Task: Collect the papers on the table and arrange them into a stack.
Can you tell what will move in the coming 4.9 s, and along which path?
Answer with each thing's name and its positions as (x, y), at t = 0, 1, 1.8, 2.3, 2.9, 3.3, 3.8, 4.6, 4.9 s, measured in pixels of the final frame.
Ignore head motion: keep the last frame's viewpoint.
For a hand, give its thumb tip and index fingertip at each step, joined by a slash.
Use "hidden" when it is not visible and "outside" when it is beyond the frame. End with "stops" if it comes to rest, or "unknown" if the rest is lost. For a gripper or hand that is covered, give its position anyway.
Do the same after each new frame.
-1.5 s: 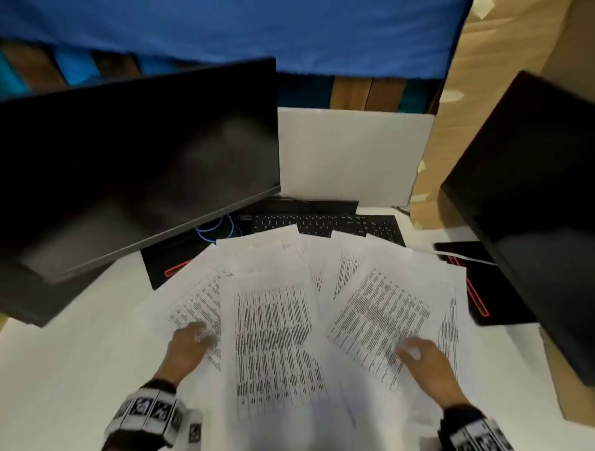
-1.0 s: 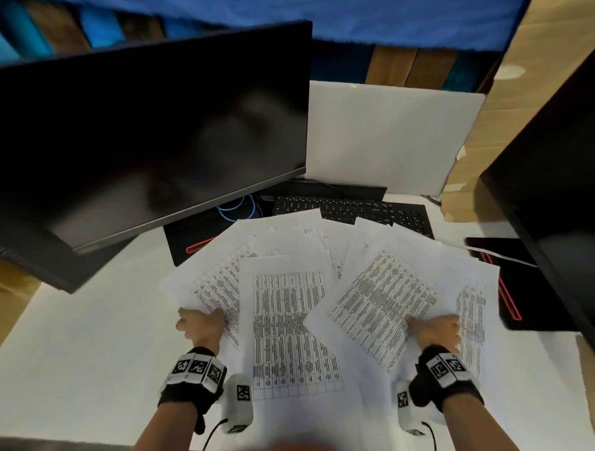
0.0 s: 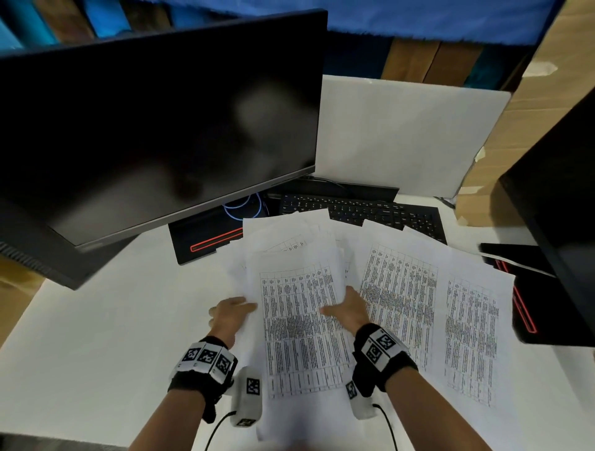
stack of printed papers: (296, 321) (261, 282) (269, 250) (281, 171) (299, 245) (297, 254) (291, 260) (295, 240) (290, 240)
bunch of printed sheets: (400, 298) (400, 298) (400, 298) (400, 298) (400, 298) (400, 298) (400, 298) (400, 298) (402, 316)
left hand: (256, 302)/(244, 300) (220, 263)/(222, 250) (220, 237)/(222, 221) (236, 180)/(237, 161) (265, 208)/(259, 172) (257, 226)/(258, 192) (220, 168)/(242, 157) (270, 254)/(262, 229) (265, 255)/(259, 231)
right hand: (318, 311)/(336, 292) (338, 260)/(359, 238) (327, 249)/(345, 226) (326, 199)/(327, 180) (336, 203)/(344, 186) (340, 205)/(345, 195) (349, 182)/(338, 182) (337, 237)/(336, 227) (427, 297)/(458, 303)

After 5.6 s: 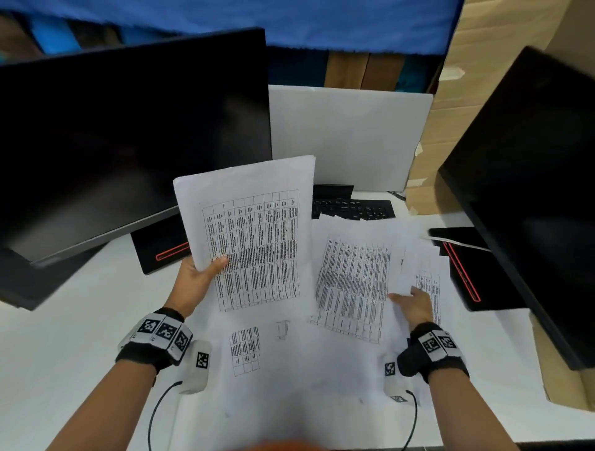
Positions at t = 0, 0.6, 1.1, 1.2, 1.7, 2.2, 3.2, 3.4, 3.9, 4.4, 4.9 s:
stack of printed papers: (251, 244) (238, 239) (238, 239) (290, 237) (296, 214) (290, 236) (265, 242) (267, 241) (268, 244) (268, 251) (257, 251)
bunch of printed sheets: (355, 286) (434, 186) (322, 224) (300, 241) hidden hidden hidden hidden hidden hidden hidden
bunch of printed sheets: hidden (417, 282) (417, 282) (417, 282) (417, 282) (417, 282) (383, 309) (377, 303) (371, 302) (384, 273) (371, 271)
left hand: (226, 259)/(229, 245) (210, 243)/(209, 233) (246, 231)/(246, 220) (253, 230)/(255, 228) (250, 232)/(250, 217) (258, 232)/(252, 206) (232, 247)/(229, 227) (235, 246)/(232, 227) (234, 246)/(230, 230) (235, 249)/(237, 238) (226, 250)/(226, 238)
right hand: (387, 296)/(407, 291) (471, 216)/(482, 205) (372, 227)/(372, 213) (356, 234)/(357, 221) (338, 233)/(342, 220) (327, 228)/(329, 211) (413, 311)/(467, 315) (398, 317)/(445, 313) (390, 315)/(413, 314) (419, 281)/(427, 287) (402, 276)/(408, 277)

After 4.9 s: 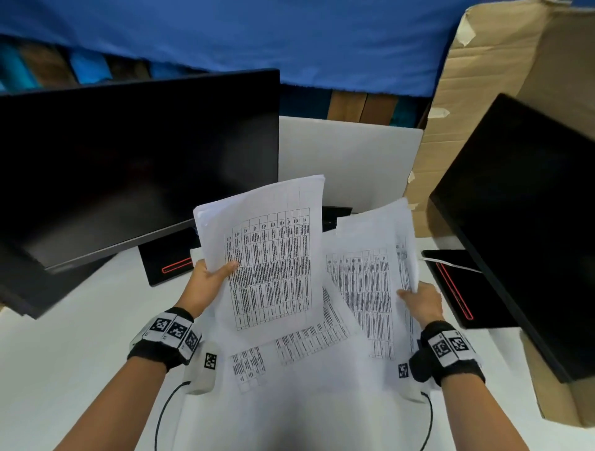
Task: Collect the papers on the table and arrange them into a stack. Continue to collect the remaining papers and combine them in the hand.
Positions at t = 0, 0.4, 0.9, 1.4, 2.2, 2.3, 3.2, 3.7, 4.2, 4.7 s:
stack of printed papers: (266, 262) (258, 264) (261, 261) (304, 249) (296, 245) (296, 243) (295, 251) (289, 250) (292, 256) (292, 255)
bunch of printed sheets: (370, 286) (378, 269) (436, 196) (328, 236) hidden hidden hidden hidden hidden hidden
left hand: (237, 260)/(238, 249) (231, 262)/(227, 253) (233, 255)/(231, 246) (262, 248)/(270, 246) (256, 243)/(254, 228) (257, 240)/(255, 222) (263, 239)/(259, 215) (264, 242)/(258, 219) (270, 243)/(268, 221) (268, 242)/(261, 223)
right hand: (399, 292)/(405, 293) (415, 273)/(421, 277) (486, 208)/(486, 210) (364, 248)/(363, 249) (336, 252)/(343, 238) (339, 248)/(346, 233) (329, 237)/(334, 220) (343, 172)/(376, 131) (266, 226)/(267, 174) (338, 235)/(336, 219)

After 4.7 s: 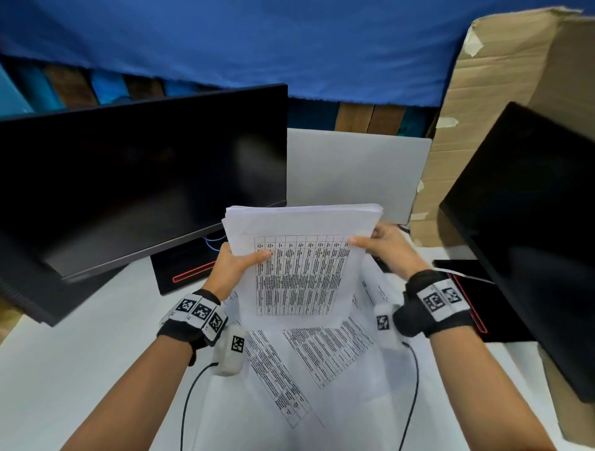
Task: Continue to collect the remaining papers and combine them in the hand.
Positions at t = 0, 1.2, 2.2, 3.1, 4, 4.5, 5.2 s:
stack of printed papers: (299, 266) (300, 278) (252, 279) (250, 282) (252, 281) (250, 281) (256, 277)
bunch of printed sheets: (329, 352) (329, 352) (340, 327) (326, 332) (343, 321) (356, 314) (371, 277)
left hand: (275, 254)/(269, 235) (274, 277)/(269, 247) (223, 294)/(218, 304) (223, 297)/(222, 301) (226, 295)/(224, 293) (227, 295)/(223, 295) (234, 292)/(232, 289)
right hand: (345, 246)/(344, 231) (325, 272)/(335, 255) (380, 316)/(418, 309) (348, 338)/(376, 332) (379, 332)/(385, 325) (402, 312)/(404, 318) (419, 281)/(426, 284)

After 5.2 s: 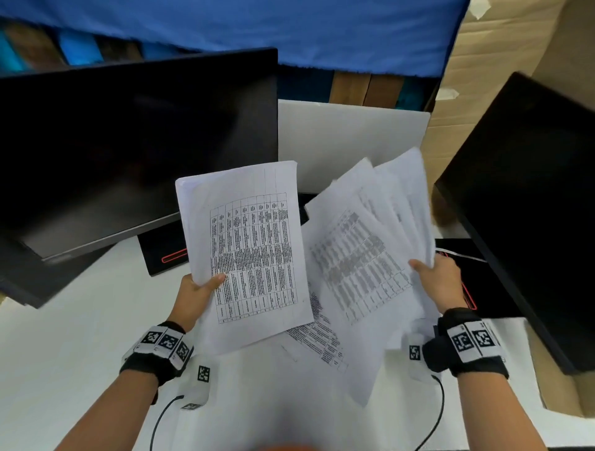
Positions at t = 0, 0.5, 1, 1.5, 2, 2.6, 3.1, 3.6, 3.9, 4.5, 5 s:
stack of printed papers: (247, 257) (252, 257) (250, 234) (296, 210) (301, 221) (303, 246) (307, 250) (305, 253) (304, 251) (305, 245) (362, 214)
bunch of printed sheets: (364, 256) (430, 180) (331, 209) (301, 206) hidden hidden hidden hidden hidden hidden hidden
left hand: (224, 272)/(222, 269) (230, 271)/(230, 269) (257, 250)/(258, 237) (256, 234)/(259, 216) (261, 239)/(262, 222) (271, 235)/(267, 214) (250, 173)/(265, 172) (254, 182)/(267, 175) (262, 183)/(268, 176) (276, 230)/(269, 202) (245, 277)/(220, 266)
right hand: (412, 260)/(419, 263) (474, 204)/(483, 206) (381, 239)/(379, 234) (341, 243)/(346, 230) (341, 244)/(355, 228) (336, 231)/(343, 216) (370, 171)/(356, 198) (367, 184)/(352, 194) (365, 185)/(353, 189) (335, 240)/(347, 220) (375, 228)/(388, 225)

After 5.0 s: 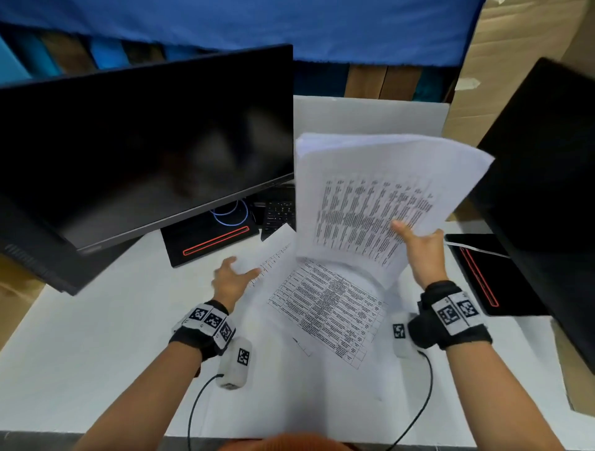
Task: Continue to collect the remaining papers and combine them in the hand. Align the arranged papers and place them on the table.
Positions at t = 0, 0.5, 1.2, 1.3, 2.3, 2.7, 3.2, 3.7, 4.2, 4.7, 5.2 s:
stack of printed papers: (377, 206) (389, 225) (411, 214) (421, 206) (309, 225) (313, 207) (309, 213) (308, 221) (306, 222) (294, 231) (294, 241)
few printed sheets: (321, 305) (323, 304) (286, 269) (273, 257) (305, 229) hidden hidden hidden hidden hidden hidden
left hand: (262, 268)/(238, 258) (272, 303)/(273, 292) (254, 271)/(252, 266) (240, 259)/(238, 247) (270, 200)/(263, 181) (288, 210)/(280, 188) (280, 208)/(277, 188) (277, 212)/(276, 190) (277, 200)/(277, 185) (262, 206)/(262, 189) (258, 209)/(264, 183)
right hand: (390, 220)/(403, 218) (402, 241)/(431, 252) (423, 230)/(443, 229) (433, 224)/(450, 224) (367, 204)/(354, 202) (339, 217)/(350, 203) (342, 204)/(352, 193) (346, 198)/(352, 189) (343, 206)/(345, 194) (337, 213)/(336, 203) (337, 203)/(337, 193)

